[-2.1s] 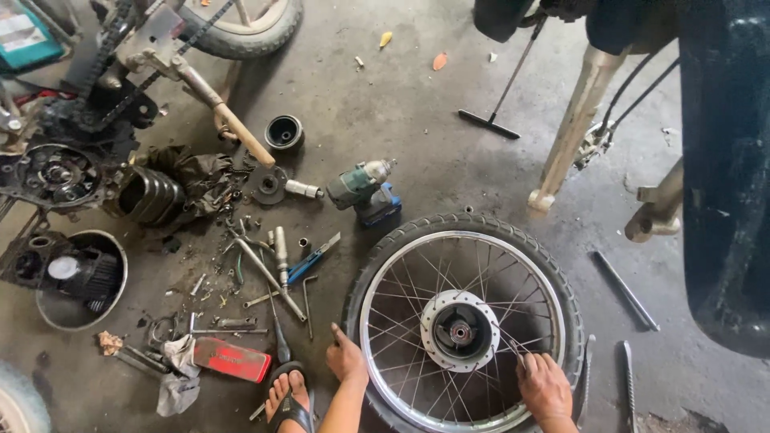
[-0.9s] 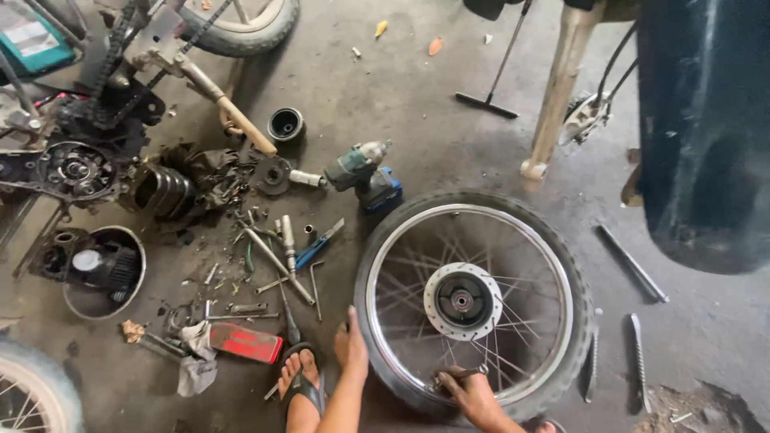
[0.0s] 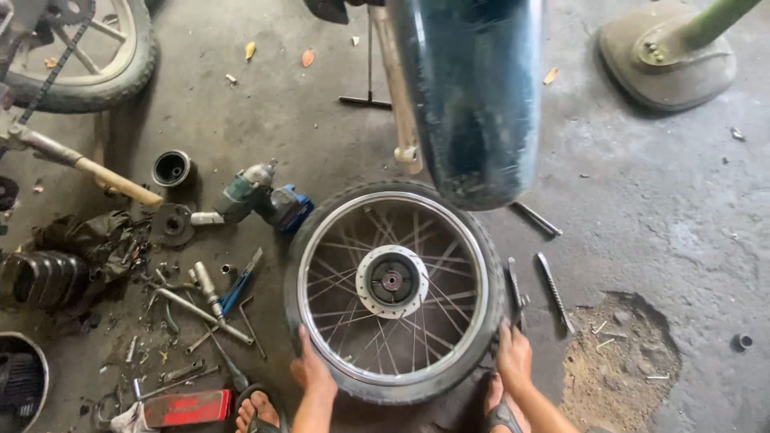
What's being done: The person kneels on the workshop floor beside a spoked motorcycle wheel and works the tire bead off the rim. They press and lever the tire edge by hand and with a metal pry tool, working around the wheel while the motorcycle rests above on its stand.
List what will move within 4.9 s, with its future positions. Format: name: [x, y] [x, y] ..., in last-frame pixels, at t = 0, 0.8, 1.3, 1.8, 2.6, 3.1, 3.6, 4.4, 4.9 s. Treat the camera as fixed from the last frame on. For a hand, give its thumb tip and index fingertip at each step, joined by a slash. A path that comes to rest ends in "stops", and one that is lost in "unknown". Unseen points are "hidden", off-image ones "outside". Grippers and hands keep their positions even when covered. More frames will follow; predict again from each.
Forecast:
spoked motorcycle wheel with tire: [392, 285] [399, 277] [407, 257] [412, 257] [409, 256] [409, 256] [410, 256] [417, 257] [421, 264]
metal tire lever: [516, 292] [516, 292] [516, 292] [536, 323] [517, 347] [510, 340] [515, 334] [482, 315] [531, 328]
left hand: [304, 327]/[320, 351] [344, 357]/[365, 372] [369, 343]/[389, 360] [457, 356]/[451, 320] [493, 332]/[466, 312] [492, 332]/[466, 312] [493, 334]/[466, 313] [483, 333]/[478, 307] [356, 314]/[316, 312]
right hand: [505, 324]/[503, 321] [542, 327]/[554, 324] [518, 320]/[535, 315] [543, 353]/[541, 361] [532, 372]/[532, 350] [532, 366]/[525, 338] [521, 350]/[519, 326] [473, 294]/[477, 308] [511, 315]/[520, 326]

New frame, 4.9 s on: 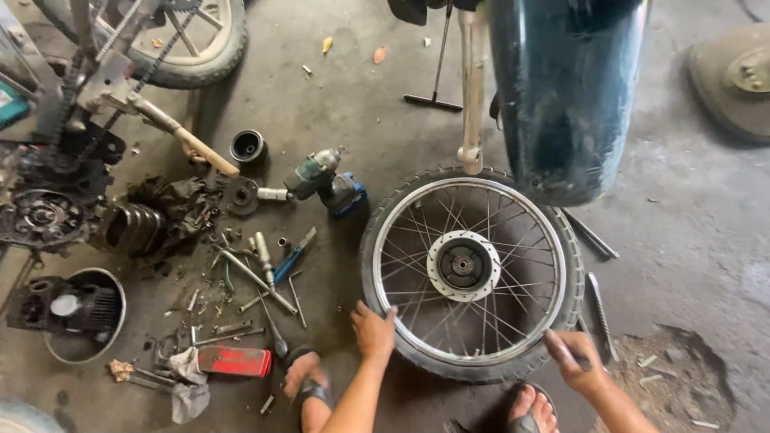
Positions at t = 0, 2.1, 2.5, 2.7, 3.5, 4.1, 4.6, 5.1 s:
spoked motorcycle wheel with tire: [466, 269] [480, 274] [474, 273] [478, 270] [476, 262] [474, 269] [479, 259] [477, 259]
metal tire lever: [570, 354] hidden hidden hidden [542, 309] hidden hidden [539, 297]
left hand: [394, 306]/[357, 297] [406, 201]/[381, 208] [435, 176]/[414, 190] [443, 175]/[416, 186] [452, 171]/[423, 179] [451, 172]/[432, 172] [497, 160]/[474, 157] [532, 175]/[497, 170]
right hand: [552, 337]/[559, 349] [568, 336]/[571, 348] [558, 333]/[563, 339] [560, 325]/[565, 331] [526, 302]/[541, 322] [510, 282]/[512, 286] [517, 277]/[525, 247] [509, 264]/[524, 245]

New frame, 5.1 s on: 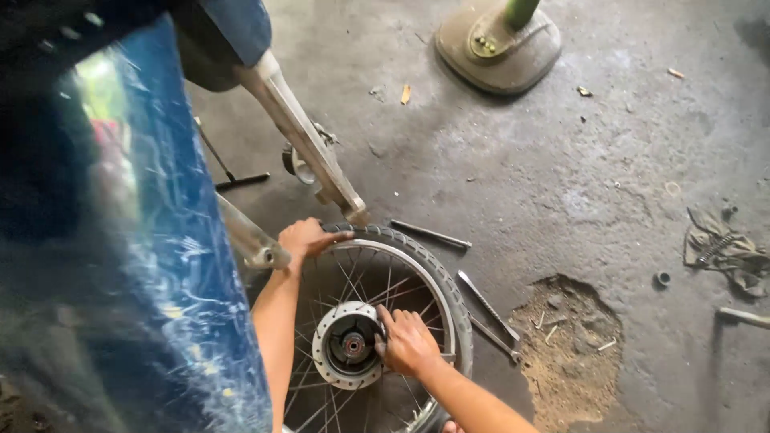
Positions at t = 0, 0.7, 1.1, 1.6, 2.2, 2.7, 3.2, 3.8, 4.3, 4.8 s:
spoked motorcycle wheel with tire: [351, 344] [354, 359] [351, 360] [358, 353] [368, 336] [364, 336] [357, 337] [364, 311] [369, 303] [379, 317]
metal tire lever: [421, 350] [425, 363] [427, 371] [437, 370] hidden hidden hidden hidden hidden hidden
ribbed metal tire lever: [487, 306] [487, 306] [487, 306] [487, 306] [503, 316] [496, 372] [489, 379] [489, 384] [479, 405] [505, 398]
left hand: [351, 236]/[321, 239] [426, 315]/[413, 298] [430, 334]/[420, 327] [440, 375]/[428, 368] [447, 395]/[442, 398] [464, 425]/[456, 414] [463, 427]/[451, 416] [407, 405]/[404, 410] outside/[399, 429] outside
right hand: [378, 337]/[383, 306] [387, 361]/[382, 333] [490, 380]/[470, 358] [533, 352]/[538, 338] [524, 338]/[529, 333] [524, 391]/[522, 380] [498, 386]/[502, 385] [504, 404]/[490, 380] [483, 412]/[478, 407] [512, 406]/[502, 400]

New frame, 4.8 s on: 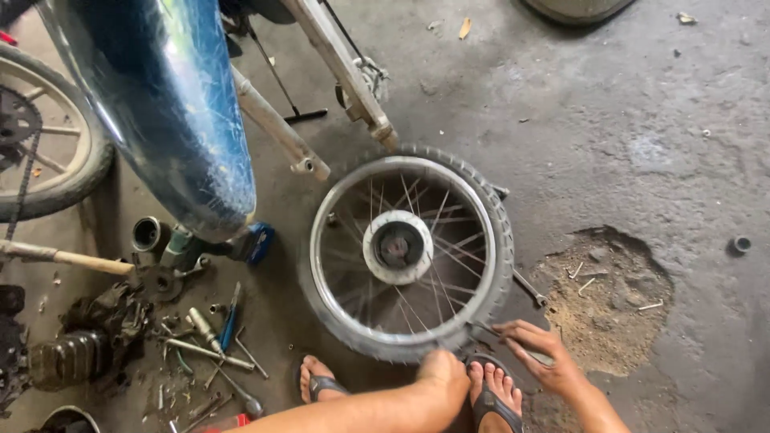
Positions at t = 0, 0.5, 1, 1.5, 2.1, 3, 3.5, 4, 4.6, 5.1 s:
spoked motorcycle wheel with tire: [402, 249] [402, 262] [407, 257] [401, 254] [392, 252] [381, 259] [385, 255] [381, 254] [384, 258] [391, 256]
metal tire lever: hidden hidden hidden hidden [437, 302] [429, 302] [429, 302] [415, 304] stops
ribbed metal tire lever: [508, 340] [532, 308] [533, 306] [524, 306] [517, 303] [461, 294] [431, 264] [430, 261] [439, 263] [447, 272]
left hand: [450, 405]/[453, 383] [484, 354]/[483, 348] [482, 339]/[476, 337] [462, 311]/[457, 313] [434, 298]/[432, 272] [419, 284]/[420, 258] [412, 276]/[406, 238] [404, 283]/[398, 282] [408, 286]/[405, 245] [414, 286]/[414, 247]
right hand: [509, 344]/[500, 338] [533, 316]/[524, 305] [530, 311]/[522, 303] [520, 313]/[513, 301] [523, 312]/[513, 303] [451, 294]/[459, 296] [398, 263]/[404, 244] [386, 260]/[397, 229] [413, 248]/[408, 233] [442, 319]/[430, 299]

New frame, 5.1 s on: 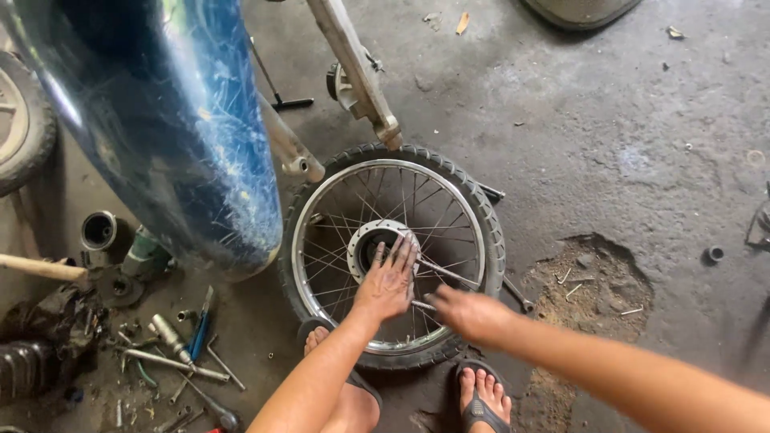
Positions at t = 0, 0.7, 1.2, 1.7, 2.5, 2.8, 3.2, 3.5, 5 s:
metal tire lever: [416, 303] [428, 310] [422, 319] [426, 371] [527, 309] [516, 320] [513, 317] [506, 315] [517, 297]
ribbed metal tire lever: [444, 272] [449, 273] [451, 267] [453, 266] [453, 272] [442, 295] stops
left hand: [411, 287]/[411, 247] [448, 268]/[441, 236] [447, 246]/[429, 223] [439, 247]/[429, 229] [450, 238]/[436, 233] [451, 253]/[440, 250] [462, 260]/[437, 254] [460, 256]/[437, 253] [462, 253]/[438, 253]
right hand: [442, 322]/[429, 301] [429, 321]/[423, 307] [433, 331]/[422, 310] [430, 396]/[424, 385] [544, 339]/[537, 297] [530, 338]/[522, 320] [524, 343]/[513, 315] [517, 334]/[510, 317] [522, 307]/[514, 297]

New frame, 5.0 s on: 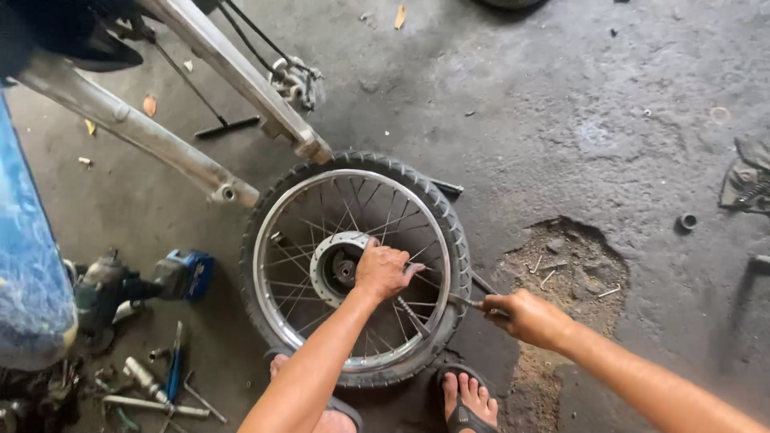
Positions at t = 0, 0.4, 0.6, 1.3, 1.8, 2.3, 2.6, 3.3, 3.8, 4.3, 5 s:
metal tire lever: [484, 308] [472, 328] [460, 336] [475, 329] [478, 319] [477, 318] [474, 326] [472, 335] [467, 336] [467, 326] [446, 328]
right hand: [489, 318]/[481, 308] [475, 350]/[475, 331] [465, 357]/[468, 343] [487, 346]/[487, 333] [489, 332]/[484, 320] [492, 328]/[485, 313] [481, 340]/[479, 330] [484, 352]/[481, 337] [477, 352]/[478, 338] [473, 333]/[471, 324] [443, 327]/[442, 333]

